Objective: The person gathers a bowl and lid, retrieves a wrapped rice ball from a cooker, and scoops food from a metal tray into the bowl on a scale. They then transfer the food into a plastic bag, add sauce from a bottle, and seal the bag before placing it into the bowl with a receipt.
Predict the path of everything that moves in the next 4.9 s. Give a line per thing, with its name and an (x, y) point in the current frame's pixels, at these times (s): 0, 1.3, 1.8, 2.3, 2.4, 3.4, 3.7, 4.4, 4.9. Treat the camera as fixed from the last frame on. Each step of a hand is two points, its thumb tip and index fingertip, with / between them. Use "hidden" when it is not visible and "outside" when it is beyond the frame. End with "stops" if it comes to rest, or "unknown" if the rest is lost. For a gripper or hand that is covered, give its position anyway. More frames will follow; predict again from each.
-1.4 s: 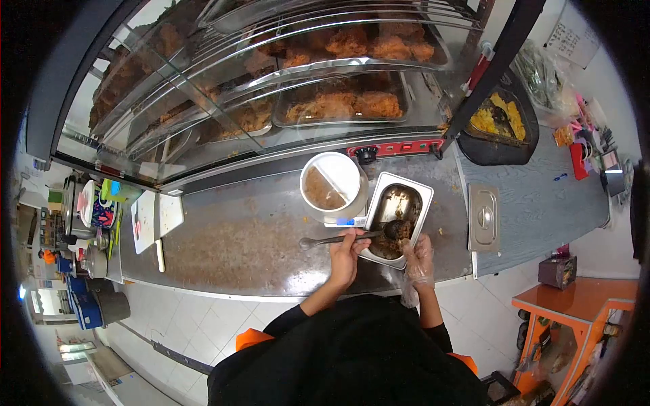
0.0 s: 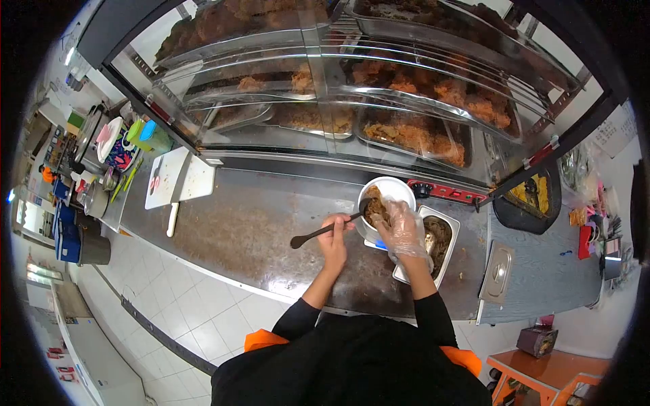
long metal spoon: (331, 227) (320, 218) (337, 226) (322, 220) (319, 216) (348, 223) (297, 213) (313, 218) (414, 268)
rectangular steel food pan: (431, 247) (431, 247) (431, 247) (431, 247) (431, 247) (431, 247) (427, 250) (445, 257) (441, 262)
left hand: (338, 219)/(346, 218) (322, 209)/(332, 210) (351, 217)/(355, 218) (333, 211)/(340, 212) (322, 210)/(329, 209) (359, 218)/(360, 216) (288, 209)/(298, 207) (298, 216)/(309, 215) (429, 273)/(430, 272)
right hand: (385, 217)/(387, 204) (403, 211)/(405, 202) (386, 205)/(391, 205) (404, 209)/(407, 205) (410, 209)/(412, 206) (396, 233)/(404, 228) (438, 229)/(445, 224) (458, 259)/(479, 255) (458, 268)/(459, 264)

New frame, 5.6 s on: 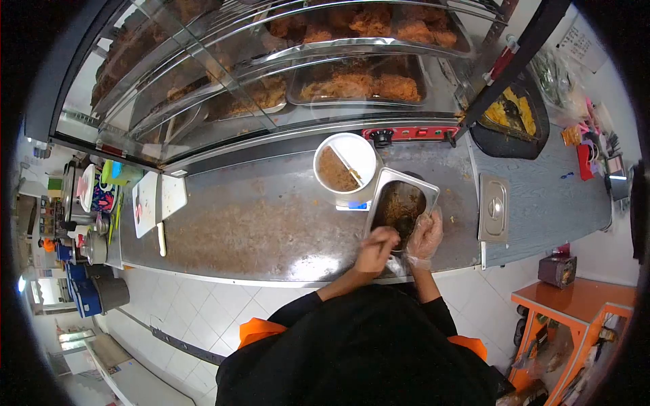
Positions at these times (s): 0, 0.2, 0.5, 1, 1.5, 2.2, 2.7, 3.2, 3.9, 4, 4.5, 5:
long metal spoon: (382, 241) (351, 225) (291, 218) (252, 197) (298, 206) (368, 240) (347, 251) (370, 247) (423, 228) stops
rectangular steel food pan: (401, 211) (406, 204) (409, 203) (408, 202) (409, 204) (418, 193) (418, 193) (418, 193) (418, 193) (418, 193) (427, 183) (425, 191)
sliding glass door of display warmer: (345, 51) (345, 51) (345, 51) (345, 51) (345, 51) (345, 51) (345, 51) (345, 51) (345, 51) (345, 51) (362, 29) (308, 39)
left hand: (394, 239)/(394, 237) (357, 217)/(366, 218) (305, 210)/(316, 207) (257, 194)/(268, 191) (326, 201)/(331, 201) (395, 248)/(400, 242) (390, 250)/(390, 246) (397, 244)/(388, 217) (361, 221)/(355, 207) (354, 223)/(349, 211) (423, 213)/(403, 189) (416, 230)/(398, 195)
right hand: (424, 217)/(425, 210) (430, 211)/(430, 204) (438, 200)/(437, 199) (440, 199)/(435, 195) (438, 202)/(437, 197) (329, 173)/(323, 165) (407, 164)/(401, 152) (444, 181)/(444, 171) (493, 52)/(551, 55) (499, 51)/(554, 61) (489, 62)/(507, 57) (433, 61)/(440, 51)

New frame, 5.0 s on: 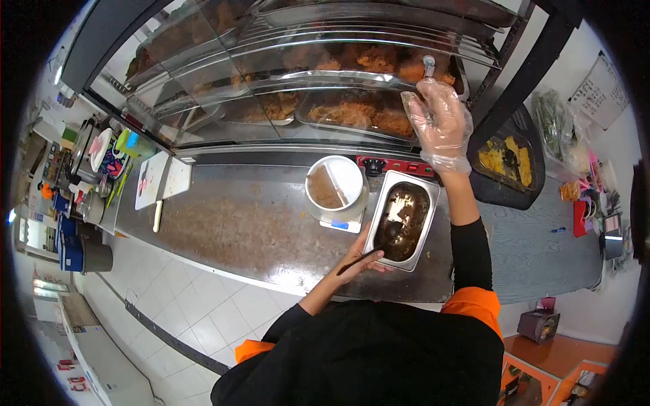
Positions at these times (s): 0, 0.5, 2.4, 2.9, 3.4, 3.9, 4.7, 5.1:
rectangular steel food pan: (401, 220) (280, 245) hidden (122, 190) stops
foil pouch of fried topping: hidden hidden (114, 122) (120, 108) (145, 161) (260, 169) (268, 177) (266, 181)
sliding glass door of display warmer: (320, 66) (349, 57) hidden hidden (364, 57) stops
left hand: (385, 254)/(375, 220) (260, 283)/(255, 256) unknown
right hand: (417, 100)/(424, 91) (454, 99)/(464, 94) unknown

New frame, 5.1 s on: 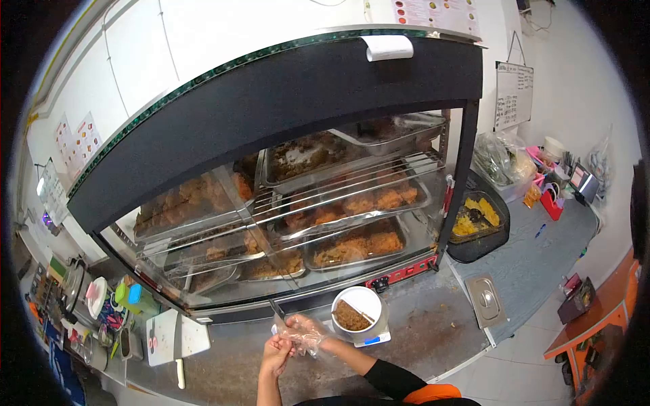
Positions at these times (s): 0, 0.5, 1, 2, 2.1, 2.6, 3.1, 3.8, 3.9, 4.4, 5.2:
foil pouch of fried topping: (287, 327) (274, 331) (278, 346) (250, 350) (244, 347) hidden hidden (239, 350) (230, 350) (250, 365) (279, 372)
lime green measuring scoop: (122, 338) (122, 338) (122, 338) (122, 338) (122, 338) (128, 336) (140, 336) (177, 334) (175, 339) (198, 352) (196, 342)
left hand: (290, 338)/(291, 340) (260, 335)/(271, 340) (232, 351)/(231, 359) (169, 338)/(174, 342) (155, 333)/(154, 331) (125, 343)/(121, 336) unknown
right hand: (284, 329)/(287, 328) (263, 342)/(263, 341) (268, 333)/(254, 322) (201, 353)/(194, 341) (196, 348)/(187, 337) (183, 328)/(174, 317) unknown

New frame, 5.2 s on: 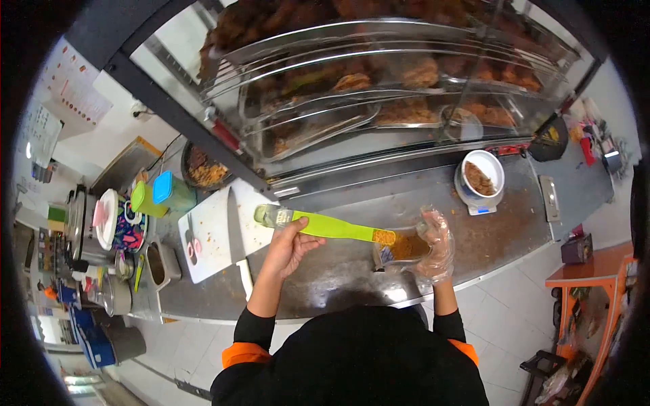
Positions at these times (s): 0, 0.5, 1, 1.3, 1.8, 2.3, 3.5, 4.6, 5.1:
foil pouch of fried topping: (400, 249) (473, 243) (483, 240) (478, 240) (467, 248) (406, 243) (298, 247) (164, 249) (113, 165)
lime green measuring scoop: (323, 225) (446, 169) (452, 174) (458, 183) (430, 176) (255, 296) (151, 292) (151, 292) hidden
left hand: (303, 219)/(315, 219) (447, 169)/(448, 170) (461, 179)/(459, 176) (466, 187)/(463, 180) (436, 185)/(433, 182) (239, 298)/(240, 293) (262, 255)/(254, 228) (146, 229)/(147, 224) (91, 149)/(91, 151)
right hand: (401, 264)/(418, 227) (473, 254)/(500, 242) (477, 256)/(514, 236) (478, 258)/(497, 235) (475, 259)/(496, 222) (426, 216)/(428, 193) (321, 237)/(322, 231) (186, 219)/(170, 196) (285, 195)/(290, 168)

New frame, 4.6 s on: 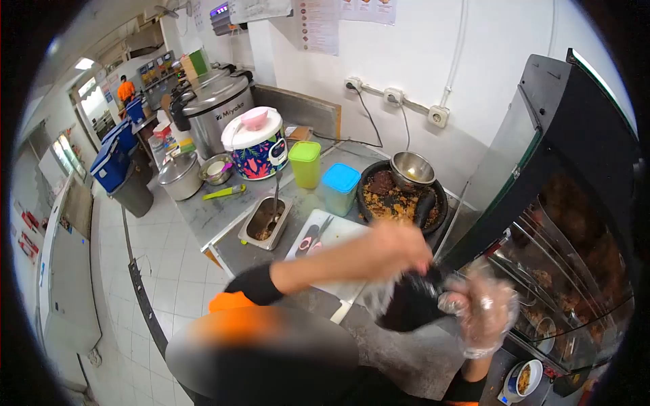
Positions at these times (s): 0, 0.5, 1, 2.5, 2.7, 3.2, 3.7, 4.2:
foil pouch of fried topping: (411, 297) (323, 109) hidden hidden hidden hidden hidden hidden
left hand: (417, 266)/(424, 265) (321, 72)/(318, 73) (323, 108)/(317, 107) (344, 155)/(340, 148) (334, 127)/(332, 126) (344, 112)/(341, 112) (434, 208)/(419, 190) (516, 362)/(511, 357)
right hand: (456, 299)/(474, 278) (478, 323)/(495, 310) (467, 355)/(480, 350) unknown

